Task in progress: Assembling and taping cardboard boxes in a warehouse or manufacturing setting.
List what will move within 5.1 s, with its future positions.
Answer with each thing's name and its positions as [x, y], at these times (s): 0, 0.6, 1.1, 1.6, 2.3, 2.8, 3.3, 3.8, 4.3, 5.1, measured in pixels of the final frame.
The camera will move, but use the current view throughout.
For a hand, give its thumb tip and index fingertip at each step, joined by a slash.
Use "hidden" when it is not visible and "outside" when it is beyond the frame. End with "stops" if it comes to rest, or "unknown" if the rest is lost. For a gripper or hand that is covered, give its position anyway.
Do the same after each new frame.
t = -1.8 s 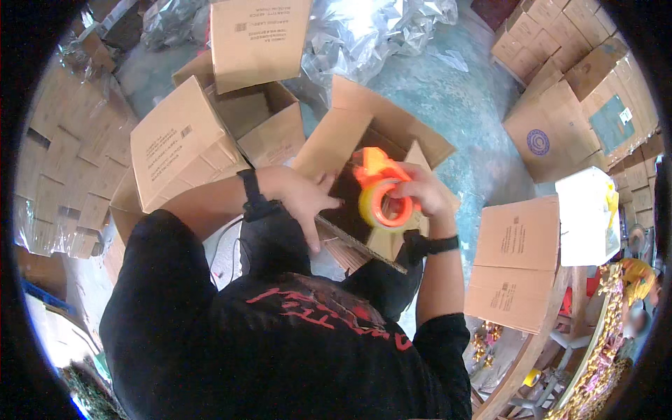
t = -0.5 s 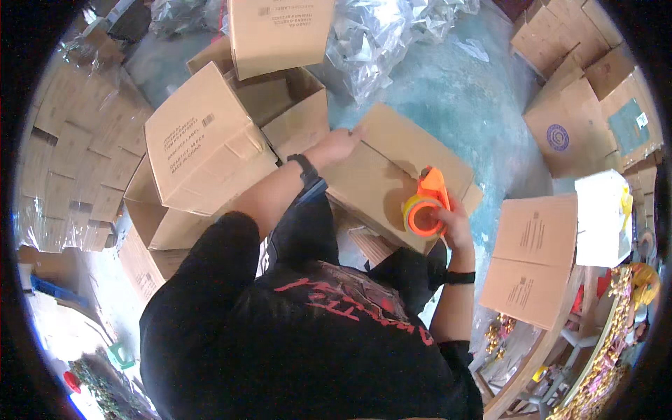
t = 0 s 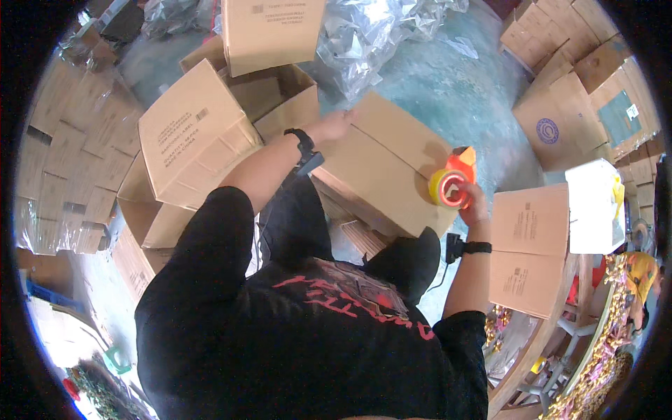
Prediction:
orange tape dispenser: [454, 181] [431, 228] [419, 219] [426, 198] [393, 171] [382, 156] [380, 163] [378, 163] [435, 226] [422, 245]
brown cardboard box: [386, 165] [393, 183] [393, 188] [380, 185] [386, 182] [388, 175] [388, 175] [393, 177] [391, 173] [403, 180]
left hand: [358, 112]/[352, 118] [374, 121]/[361, 113] [383, 134]/[358, 122] [382, 138]/[356, 123] [372, 125]/[354, 111] [374, 131]/[381, 143] [340, 94]/[341, 106] [348, 135]/[335, 143] [374, 122]/[354, 132] [370, 141]/[369, 131]
right hand: [462, 187]/[457, 176] [439, 236]/[432, 220] [425, 223]/[423, 214] [419, 208]/[444, 183] [389, 189]/[408, 150] [379, 176]/[395, 135] [378, 178]/[391, 142] [377, 171]/[388, 146] [436, 249]/[438, 216] [436, 245]/[428, 232]

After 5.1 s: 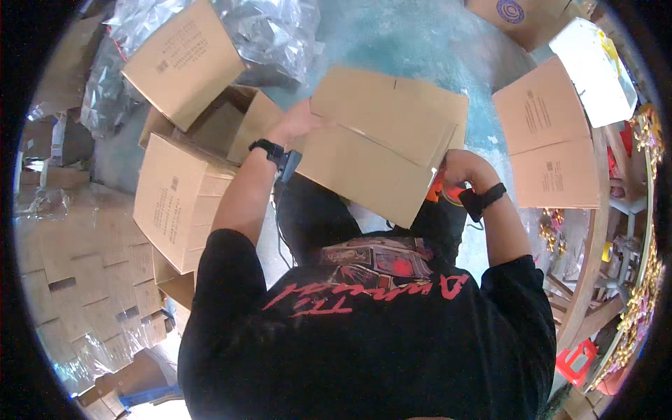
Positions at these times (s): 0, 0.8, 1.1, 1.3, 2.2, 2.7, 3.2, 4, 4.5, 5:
orange tape dispenser: [441, 187] [460, 140] [436, 122] [429, 146] [489, 183] [465, 167] [370, 181] [460, 205] [497, 162] [469, 145]
brown cardboard box: [376, 144] [366, 124] [381, 120] [390, 107] [390, 107] [390, 107] [394, 98] [368, 96] [405, 106] [396, 102]
left hand: [335, 115]/[331, 104] [308, 133]/[326, 143] [360, 152]/[376, 158] [390, 141]/[408, 152] [294, 110]/[298, 112] [324, 134]/[326, 133] [351, 105]/[328, 95] [284, 71]/[289, 78] [362, 102]/[332, 81] [380, 145]/[362, 117]
right hand: [455, 181]/[441, 170] [465, 150]/[459, 134] [450, 130]/[444, 113] [439, 165]/[440, 126] [508, 199]/[486, 173] [464, 165]/[454, 150] [371, 181]/[365, 166] [460, 200]/[455, 187] [503, 168]/[493, 149] [478, 151]/[474, 139]

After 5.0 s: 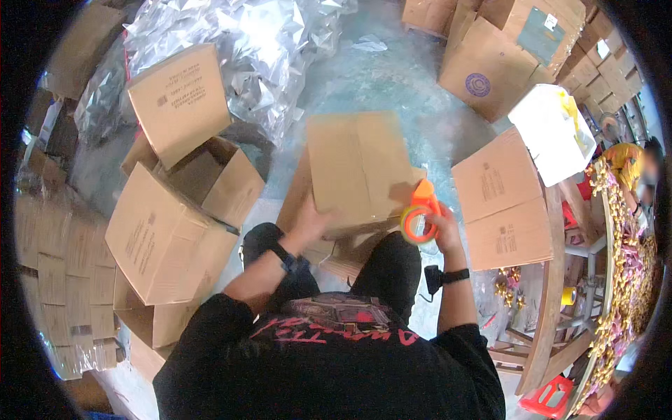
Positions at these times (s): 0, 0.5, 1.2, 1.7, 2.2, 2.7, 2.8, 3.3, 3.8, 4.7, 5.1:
orange tape dispenser: [422, 213] [393, 269] [371, 273] [459, 256] [488, 265] [494, 286] [498, 285] [520, 301] [549, 303] [426, 252] [409, 244]
left hand: [341, 212]/[328, 185] [314, 199]/[304, 185] [335, 250]/[343, 251] [224, 182]/[229, 183] [367, 256]/[365, 264] [374, 267]/[372, 271] [374, 270]/[369, 274] [389, 267]/[387, 265] [392, 280]/[391, 283] [283, 196]/[281, 197] [290, 179]/[284, 174]
right hand: [430, 219]/[427, 208] [399, 277]/[398, 259] [391, 296]/[370, 268] [470, 270]/[454, 252] [491, 281]/[487, 258] [510, 305]/[496, 280] [513, 306]/[499, 279] [533, 322]/[524, 294] [560, 325]/[551, 297] [448, 265]/[428, 248] [417, 250]/[405, 230]

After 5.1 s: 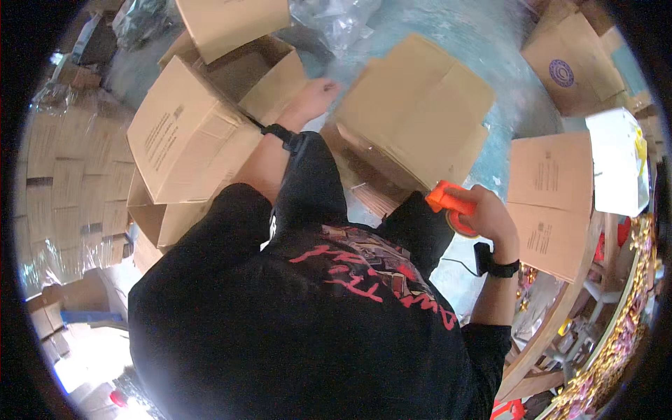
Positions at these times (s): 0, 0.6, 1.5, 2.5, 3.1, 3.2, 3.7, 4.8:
orange tape dispenser: [453, 204] [380, 194] [467, 148] [573, 248] [553, 252] [550, 258] [556, 241] [503, 173]
brown cardboard box: [412, 115] [402, 95] [375, 82] [145, 69] stops
brown cardboard box: [550, 205] [550, 205] [550, 205] [550, 205] [545, 197] [547, 201] [541, 200] [408, 135]
left hand: [342, 95]/[337, 88] [392, 132]/[362, 95] [302, 123]/[305, 111] [239, 112]/[236, 102] [182, 118]/[171, 113] [173, 124]/[161, 121] [94, 184]/[84, 193] [290, 108]/[287, 97]
right hand: [459, 213]/[454, 187] [367, 179]/[371, 159] [483, 153]/[472, 124] [550, 220]/[562, 221] [549, 257]/[561, 255] [550, 262]/[559, 258] [553, 253]/[563, 249] [509, 194]/[518, 163]

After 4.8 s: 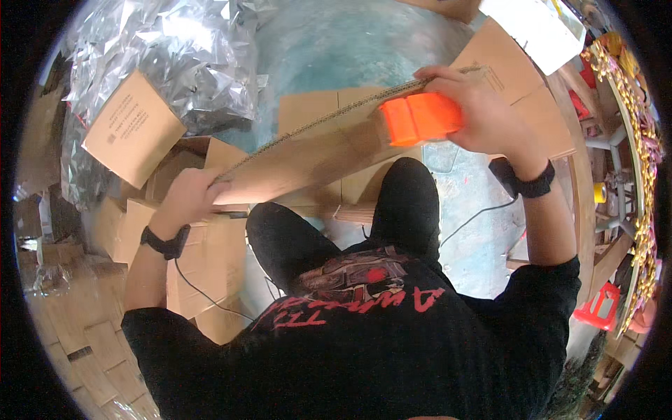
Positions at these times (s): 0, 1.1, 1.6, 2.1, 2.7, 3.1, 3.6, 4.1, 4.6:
orange tape dispenser: [422, 119] [343, 154] [356, 208] [420, 213] [327, 165] [338, 151] [388, 75] [381, 143] [376, 158]
brown cardboard box: [331, 147] [311, 155] [313, 156] [317, 159] [317, 162] [328, 159] [324, 145] [324, 156] [328, 156]
left hand: [228, 190]/[223, 182] [205, 181]/[207, 184] [207, 154]/[207, 159] [212, 146]/[214, 139] [239, 158]/[233, 165] [294, 239]/[299, 200] [307, 168]/[259, 141] [283, 155]/[242, 145] [262, 131]/[265, 136]
right hand: [442, 132]/[427, 100] [368, 164]/[365, 143] [376, 208]/[369, 181] [441, 217]/[426, 188] [337, 169]/[320, 160] [353, 158]/[337, 151] [396, 99]/[391, 61] [391, 146]/[373, 131] [384, 164]/[370, 150]

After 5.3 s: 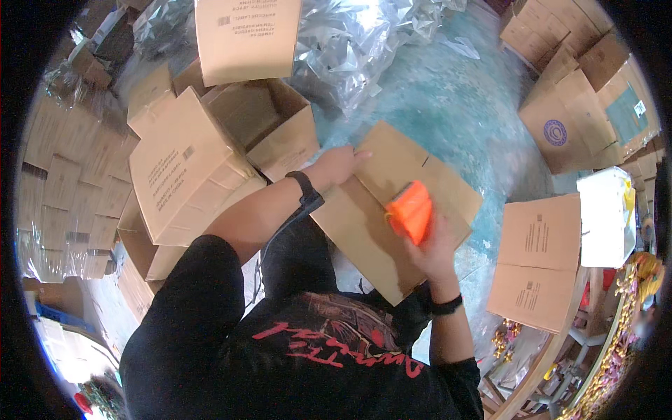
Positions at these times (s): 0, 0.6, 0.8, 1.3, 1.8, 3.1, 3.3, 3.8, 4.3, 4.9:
orange tape dispenser: [411, 212] [390, 207] [395, 208] [390, 200] [362, 185] [429, 279] [430, 233] [480, 266] [396, 309] [414, 324]
brown cardboard box: [395, 210] [396, 209] [386, 211] [386, 211] [386, 211] [393, 212] [367, 184] [399, 204] [421, 211] [421, 211]
left hand: [367, 155]/[350, 159] [366, 156]/[351, 138] [381, 180]/[375, 179] [369, 167]/[364, 173] [333, 157]/[334, 156] [361, 140]/[336, 148] [326, 118]/[322, 123] [346, 188]/[356, 207] [382, 274]/[386, 283] [335, 151]/[331, 155]
right hand: [403, 232]/[429, 195] [380, 229]/[405, 183] [387, 230]/[406, 189] [395, 234]/[399, 191] [366, 203]/[368, 175] [425, 264]/[429, 252] [429, 233]/[438, 218] [474, 275]/[492, 262] [402, 339]/[404, 305] [411, 353]/[420, 319]

